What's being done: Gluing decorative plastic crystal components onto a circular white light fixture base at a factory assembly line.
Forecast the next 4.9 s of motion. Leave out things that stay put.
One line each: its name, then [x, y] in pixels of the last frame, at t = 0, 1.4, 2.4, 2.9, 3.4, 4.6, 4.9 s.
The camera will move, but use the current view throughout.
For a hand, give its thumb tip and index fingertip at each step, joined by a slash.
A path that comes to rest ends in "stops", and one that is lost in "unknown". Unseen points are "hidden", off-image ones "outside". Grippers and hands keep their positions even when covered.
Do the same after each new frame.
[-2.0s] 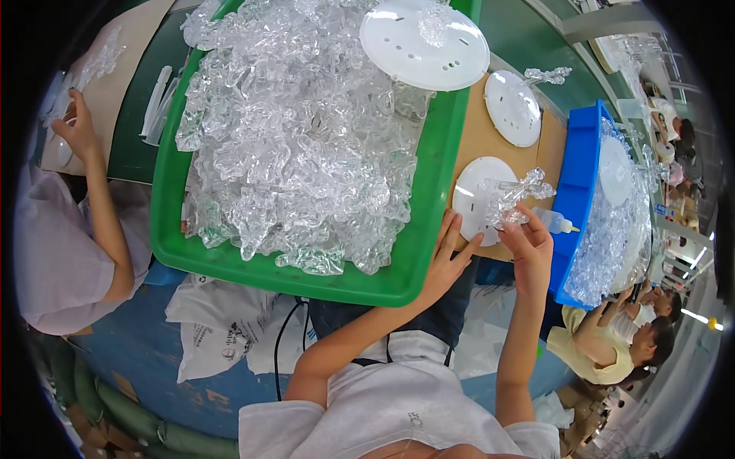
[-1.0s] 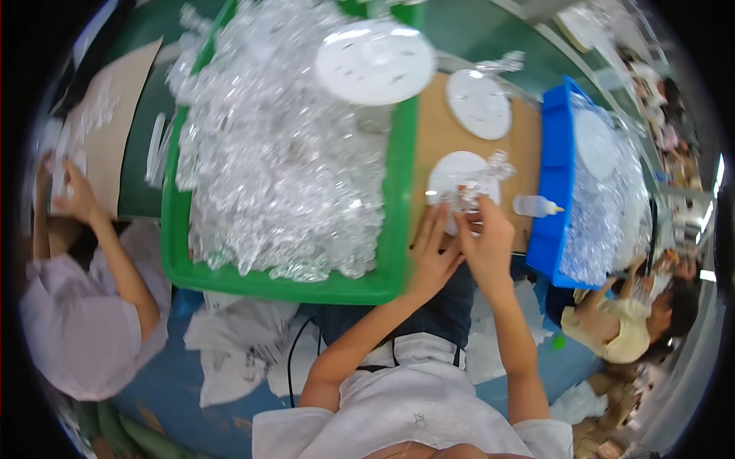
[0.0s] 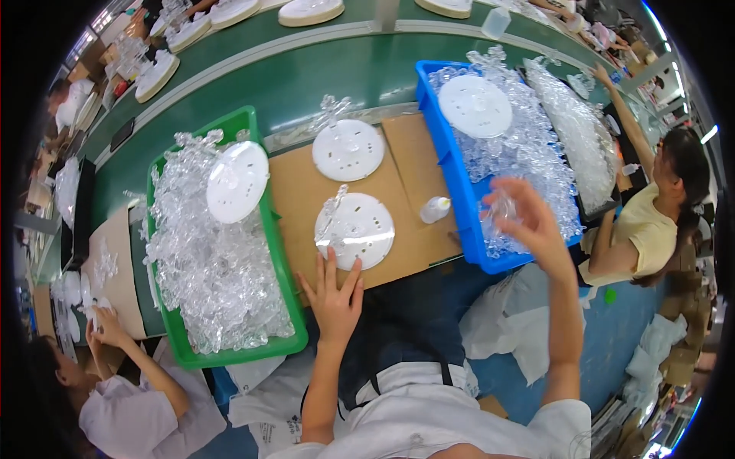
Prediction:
white round base with crystal cross: [354, 231] [354, 231] [354, 231] [354, 231] [354, 231] [354, 231] [373, 213]
small glue bottle with yellow nozzle: [435, 209] [432, 214] [414, 266] [409, 275] [407, 282] [401, 282] [394, 275]
clear plastic crystal figurine: [345, 249] [345, 249] [345, 249] [345, 249] [345, 249] [345, 249] [355, 227]
small clear plastic crystal piece: [502, 210] [391, 219] stops
left hand: [359, 281]/[360, 261] [371, 274]/[366, 246] [379, 264]/[377, 237] [377, 263]/[378, 236] [372, 258]/[380, 234] [355, 258]/[354, 239] [362, 239]/[355, 218]
right hand: [494, 217]/[495, 195] [423, 230]/[448, 212] [411, 280]/[422, 263] [408, 288]/[416, 269] [404, 294]/[414, 276] [397, 296]/[407, 273] [392, 288]/[401, 268]

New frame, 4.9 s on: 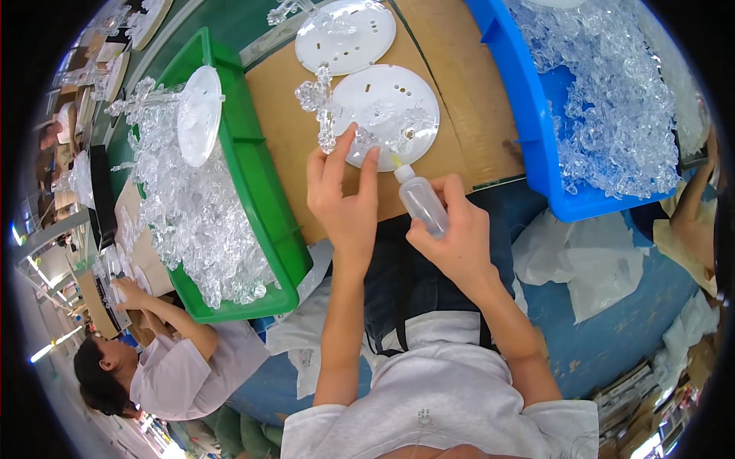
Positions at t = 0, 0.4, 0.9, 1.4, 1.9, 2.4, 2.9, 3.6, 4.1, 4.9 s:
white round base with crystal cross: [384, 117] [383, 117] [384, 117] [383, 116] [383, 118] [386, 118] [386, 118] outside [127, 27] [127, 27]
white round base with crystal cross: hidden hidden hidden hidden hidden hidden [119, 114] [119, 114] [119, 114] [245, 212]
small glue bottle with yellow nozzle: [421, 201] [418, 199] [414, 207] [404, 211] [403, 212] [472, 143] [467, 104] stops
left hand: [370, 155]/[353, 129] [369, 154]/[352, 129] [370, 151]/[352, 130] [373, 151]/[354, 130] [373, 153]/[353, 131] [372, 157]/[352, 134] [361, 207]/[350, 187] [388, 207]/[377, 182] [395, 210]/[386, 187] [393, 200]/[377, 174]
right hand: [417, 221]/[430, 191] [416, 220]/[424, 191] [410, 227]/[421, 198] [402, 230]/[412, 202] [401, 231]/[411, 203] [452, 165]/[487, 133] [472, 189]/[453, 142] unknown

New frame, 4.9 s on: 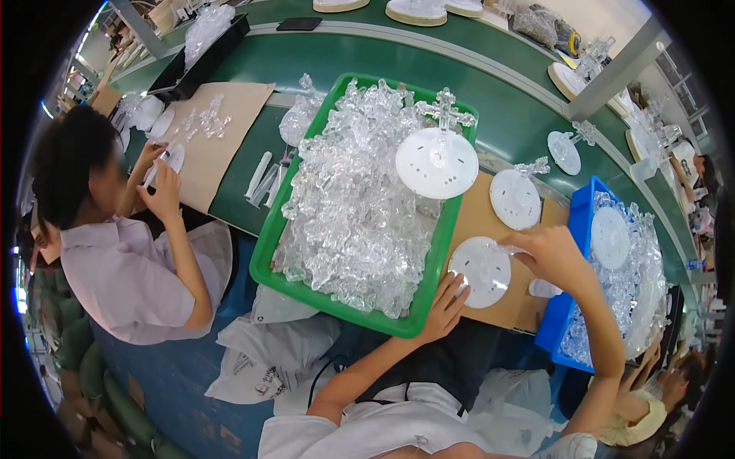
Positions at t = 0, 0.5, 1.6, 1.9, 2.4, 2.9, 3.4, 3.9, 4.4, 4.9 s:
clear plastic crystal figurine: hidden [377, 226] [478, 291] [475, 288] [476, 288] [475, 286] [495, 298] [480, 291] [478, 289] [467, 283]
left hand: [457, 307]/[466, 287] [462, 306]/[471, 285] [447, 318]/[464, 299] [448, 319]/[465, 299] [449, 320]/[465, 303] [449, 320]/[467, 302] [452, 321]/[470, 305] [454, 322]/[473, 306] [454, 321]/[473, 307] [453, 320]/[457, 299]
right hand: [518, 258]/[509, 242] [380, 241]/[379, 223] [480, 298]/[489, 284] [473, 293]/[484, 282] [475, 292]/[485, 283] [473, 291]/[485, 282] [503, 300]/[505, 287] [478, 294]/[491, 291] [476, 292]/[489, 291] [585, 314]/[591, 299]

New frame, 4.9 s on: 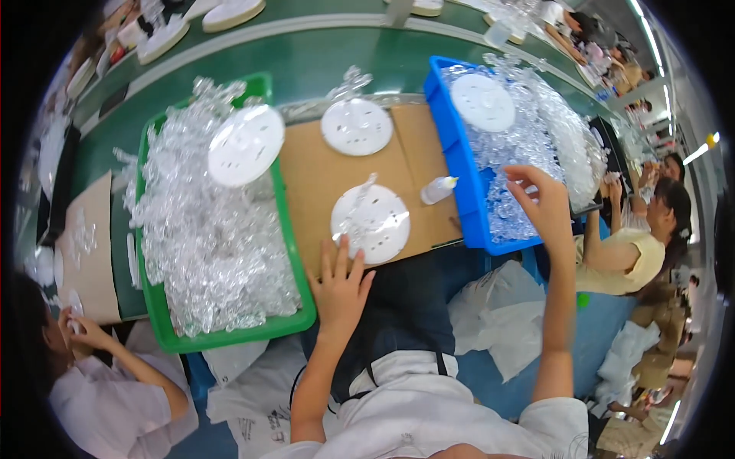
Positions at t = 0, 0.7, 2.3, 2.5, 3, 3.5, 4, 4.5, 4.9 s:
white round base with crystal cross: [370, 224] [365, 219] [365, 219] [365, 219] [365, 219] [380, 214] [400, 209] stops
small glue bottle with yellow nozzle: [438, 190] [438, 190] [438, 190] [438, 190] [436, 190] [420, 274] [421, 263] [418, 266] [416, 275]
small clear plastic crystal piece: hidden [484, 183] [384, 232] [382, 233] [417, 218] stops
left hand: [370, 275]/[360, 253] [349, 269]/[340, 249] [356, 268]/[350, 247] [361, 271]/[355, 244] [378, 270]/[373, 241] unknown
right hand: [502, 190]/[500, 171] [483, 195]/[482, 188] [380, 239]/[387, 230] [380, 240]/[387, 230] [417, 200]/[444, 183] [406, 286]/[421, 266] [408, 273]/[419, 256] [405, 276]/[414, 259] [402, 285]/[412, 267]

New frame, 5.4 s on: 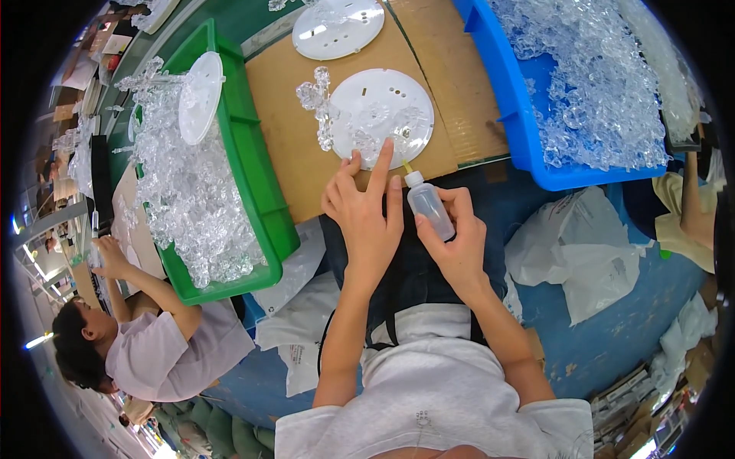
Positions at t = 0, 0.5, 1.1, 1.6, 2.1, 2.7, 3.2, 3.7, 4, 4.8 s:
small glue bottle with yellow nozzle: [430, 208] [427, 207] [421, 200] [424, 207] [417, 212] [414, 208] [410, 212] [449, 189] [470, 78] [468, 80]
left hand: [393, 180]/[391, 145] [360, 186]/[358, 156] [363, 176]/[358, 151] [369, 177]/[364, 153] [371, 176]/[365, 153] [375, 177]/[367, 154] [374, 178]/[369, 155] [374, 185]/[354, 153] [377, 195]/[364, 164] [246, 380]/[227, 392]
right hand: [419, 216]/[435, 195] [416, 217]/[431, 192] [412, 212]/[425, 189] [418, 217]/[430, 197] [410, 224]/[423, 203] [407, 221]/[421, 199] [404, 224]/[418, 201] [438, 204]/[464, 169] [453, 89]/[489, 72] [366, 100]/[323, 93]

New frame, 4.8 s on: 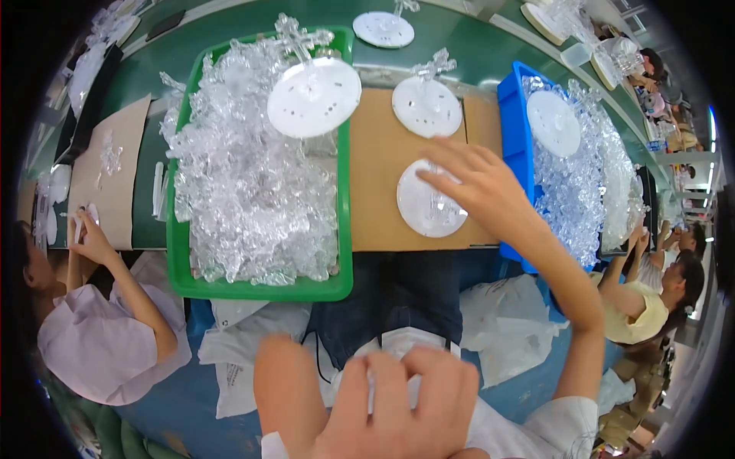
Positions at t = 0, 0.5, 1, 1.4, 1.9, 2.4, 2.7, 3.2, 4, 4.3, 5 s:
white round base with crystal cross: [433, 197] [491, 13] [481, 45] [522, 50] [522, 50] [522, 50] [522, 50] [522, 50] [522, 50] hidden hidden
white round base with crystal cross: [384, 30] [384, 30] [384, 30] [462, 7] [425, 182] [414, 184] [414, 184] [414, 184] [425, 207] [417, 198] [426, 196]
clear plastic crystal figurine: hidden hidden hidden hidden [193, 147] [280, 200] [402, 238] [431, 217] [462, 212] [452, 221] [418, 209]
left hand: [425, 359]/[419, 370] [434, 307]/[383, 350] [296, 294]/[252, 322] outside [205, 157]/[190, 146] [268, 218]/[249, 188] [398, 248]/[384, 234] [416, 229]/[409, 208] [419, 254]/[410, 229] [421, 259]/[420, 231] [416, 256]/[421, 232]
right hand: [454, 190]/[435, 172] [540, 5]/outside [485, 7]/[491, 3] outside [431, 138]/[411, 128] [412, 239]/[399, 205] [409, 262]/[409, 226] [443, 237]/[436, 206] [475, 209]/[454, 201] [448, 229]/[453, 212] [411, 220]/[418, 204]

